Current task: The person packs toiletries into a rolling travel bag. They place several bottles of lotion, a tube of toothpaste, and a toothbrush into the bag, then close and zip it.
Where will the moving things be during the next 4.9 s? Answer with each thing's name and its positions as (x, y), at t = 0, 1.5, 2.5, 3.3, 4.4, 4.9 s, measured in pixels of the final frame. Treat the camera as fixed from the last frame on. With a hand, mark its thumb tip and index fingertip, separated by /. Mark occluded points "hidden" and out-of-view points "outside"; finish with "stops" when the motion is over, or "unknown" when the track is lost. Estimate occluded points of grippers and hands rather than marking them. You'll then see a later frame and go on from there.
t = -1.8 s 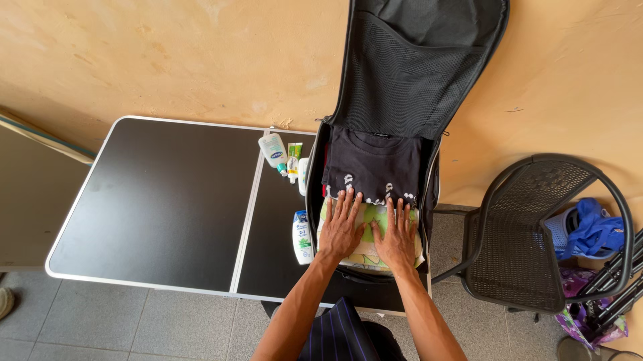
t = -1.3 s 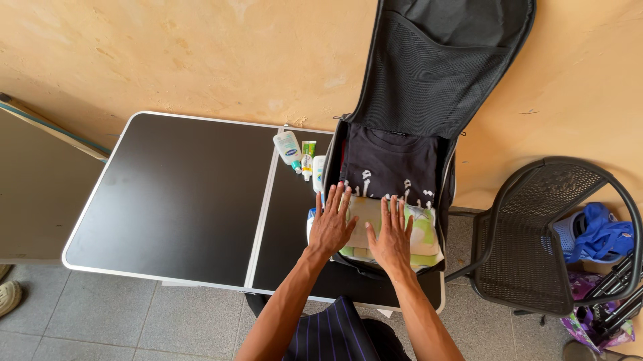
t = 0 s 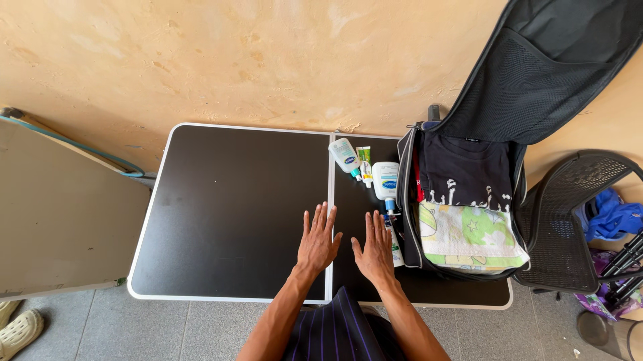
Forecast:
white Head & Shoulders shampoo bottle with blue cap: (395, 243) (332, 236) (339, 203) (340, 208) (344, 201) (324, 198)
left hand: (341, 234)/(332, 207) (320, 240)/(330, 241) (316, 181)/(352, 180) (319, 182)/(355, 182) (293, 191)/(325, 182) (275, 189)/(308, 166)
right hand: (353, 239)/(370, 214) (325, 251)/(342, 227) (359, 218)/(354, 192) (362, 217)/(349, 209) (391, 194)/(369, 183) (368, 208)/(349, 204)

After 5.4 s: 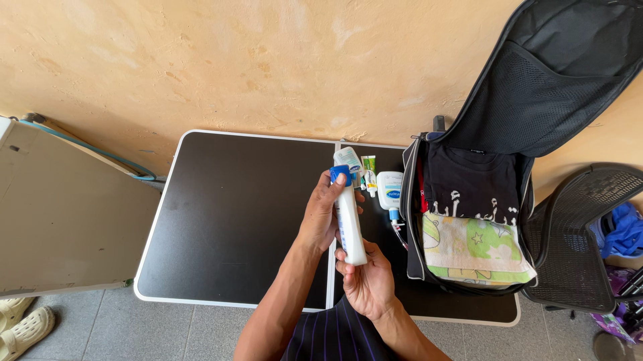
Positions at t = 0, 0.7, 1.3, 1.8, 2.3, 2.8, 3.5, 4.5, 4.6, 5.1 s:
white Head & Shoulders shampoo bottle with blue cap: (348, 216) (353, 219) (348, 220) (348, 220) (348, 221) (348, 222) (378, 256) (350, 232) (355, 231) (441, 202)
left hand: (342, 175)/(347, 174) (328, 177)/(361, 164) (330, 177)/(349, 169) (327, 177)/(345, 171) (320, 172)/(350, 174) (313, 169)/(361, 177) (383, 294)/(404, 254) (338, 179)/(357, 184) (339, 177)/(365, 184) (429, 188)/(440, 183)
right hand: (365, 241)/(336, 237) (379, 235)/(347, 225) (354, 243)/(359, 215) (347, 245)/(346, 224) (375, 238)/(339, 230) (378, 238)/(335, 238) (357, 251)/(343, 261) (373, 236)/(339, 239) (377, 236)/(346, 234) (457, 212)/(442, 201)

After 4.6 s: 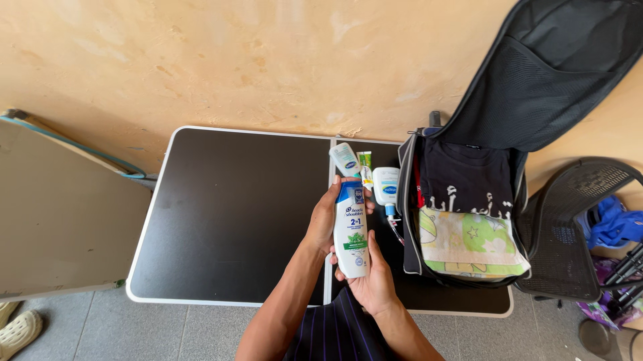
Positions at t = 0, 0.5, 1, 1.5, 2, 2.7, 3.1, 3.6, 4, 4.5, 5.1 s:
white Head & Shoulders shampoo bottle with blue cap: (352, 229) (434, 198) (451, 168) (442, 166) (444, 167) (449, 170) stops
large white Cetaphil pump bottle: (387, 190) (387, 190) (387, 190) (387, 190) (387, 190) (387, 190) (387, 190) (387, 190) (387, 190) (387, 190) (377, 179)
left hand: (335, 175)/(361, 181) (425, 184)/(435, 179) (447, 173)/(443, 162) (440, 174)/(431, 161) (442, 174)/(434, 162) (436, 178)/(437, 167) (390, 189)/(394, 174) (324, 193)/(324, 177) (331, 191)/(330, 176) (340, 185)/(337, 172) (340, 179)/(337, 170)
right hand: (375, 233)/(343, 232) (452, 207)/(437, 196) (468, 170)/(470, 163) (452, 173)/(465, 162) (448, 181)/(462, 164) (449, 192)/(464, 172) (391, 204)/(404, 180) (339, 203)/(352, 177) (338, 196)/(352, 173) (347, 186)/(361, 167) (366, 177)/(386, 161)

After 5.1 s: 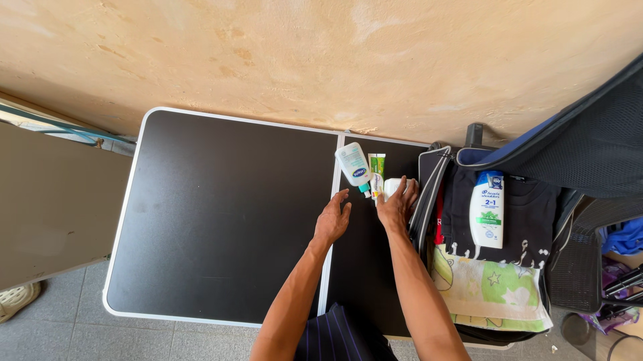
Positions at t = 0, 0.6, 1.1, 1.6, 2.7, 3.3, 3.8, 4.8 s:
large white Cetaphil pump bottle: (393, 201) (388, 206) (366, 223) (356, 267) outside outside outside (369, 360)
left hand: (348, 204)/(345, 190) (353, 215)/(351, 203) (361, 256)/(348, 230) (315, 241)/(328, 244) (332, 293)/(366, 277) (373, 318)/(383, 297) (350, 293)/(382, 262) (318, 286)/(370, 233)
right hand: (379, 195)/(406, 178) (375, 194)/(404, 179) (367, 200)/(387, 198) (392, 248)/(374, 242) (379, 347)/(325, 339) outside/(335, 354) (393, 350)/(349, 345) (426, 352)/(357, 330)

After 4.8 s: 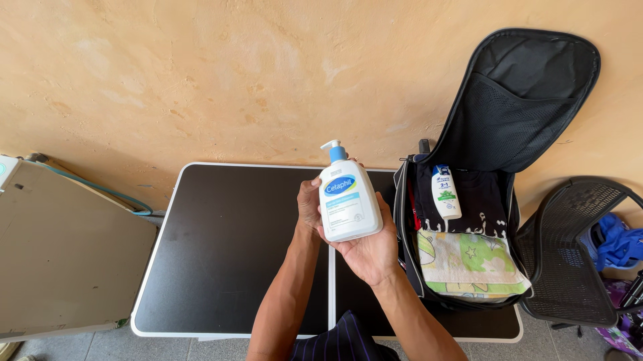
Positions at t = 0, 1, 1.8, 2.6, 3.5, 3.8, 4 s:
large white Cetaphil pump bottle: (348, 197) (341, 225) (349, 243) (357, 252) (359, 255) (364, 247) (358, 242)
left hand: (317, 182)/(346, 161) (326, 180)/(344, 178) (333, 191)/(356, 194) (358, 197)/(363, 203) (360, 197)/(362, 205) (357, 192)/(361, 195) (359, 192)/(366, 206)
right hand: (380, 194)/(340, 186) (369, 228)/(350, 226) (383, 242)/(353, 239) (383, 245)/(351, 240) (372, 251)/(353, 234) (375, 253)/(354, 237) (379, 248)/(351, 234)

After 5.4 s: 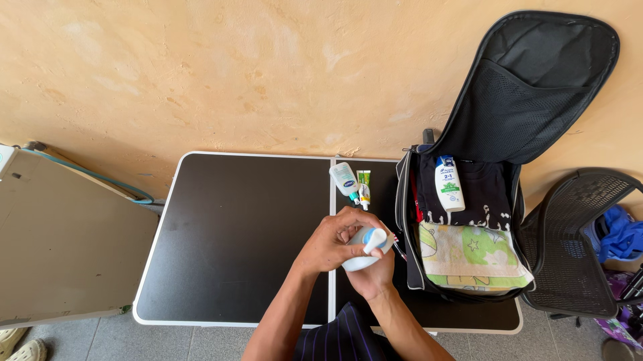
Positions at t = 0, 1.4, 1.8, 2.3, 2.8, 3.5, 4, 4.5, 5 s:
large white Cetaphil pump bottle: (366, 249) (352, 235) (369, 217) (431, 210) (494, 195) (486, 188) (483, 190) (490, 189) (490, 189)
left hand: (378, 255)/(379, 228) (344, 181)/(352, 188) (349, 192)/(363, 187) (419, 205)/(420, 198) (486, 192)/(470, 186) (476, 187)/(465, 178) (473, 191)/(466, 180) (479, 197)/(467, 188) (502, 195)/(488, 173)
right hand: (375, 232)/(359, 225) (380, 236)/(356, 231) (392, 226)/(385, 208) (455, 218)/(445, 203) (516, 200)/(502, 189) (505, 191)/(491, 185) (500, 191)/(487, 188) (497, 202)/(501, 186) (511, 196)/(521, 173)

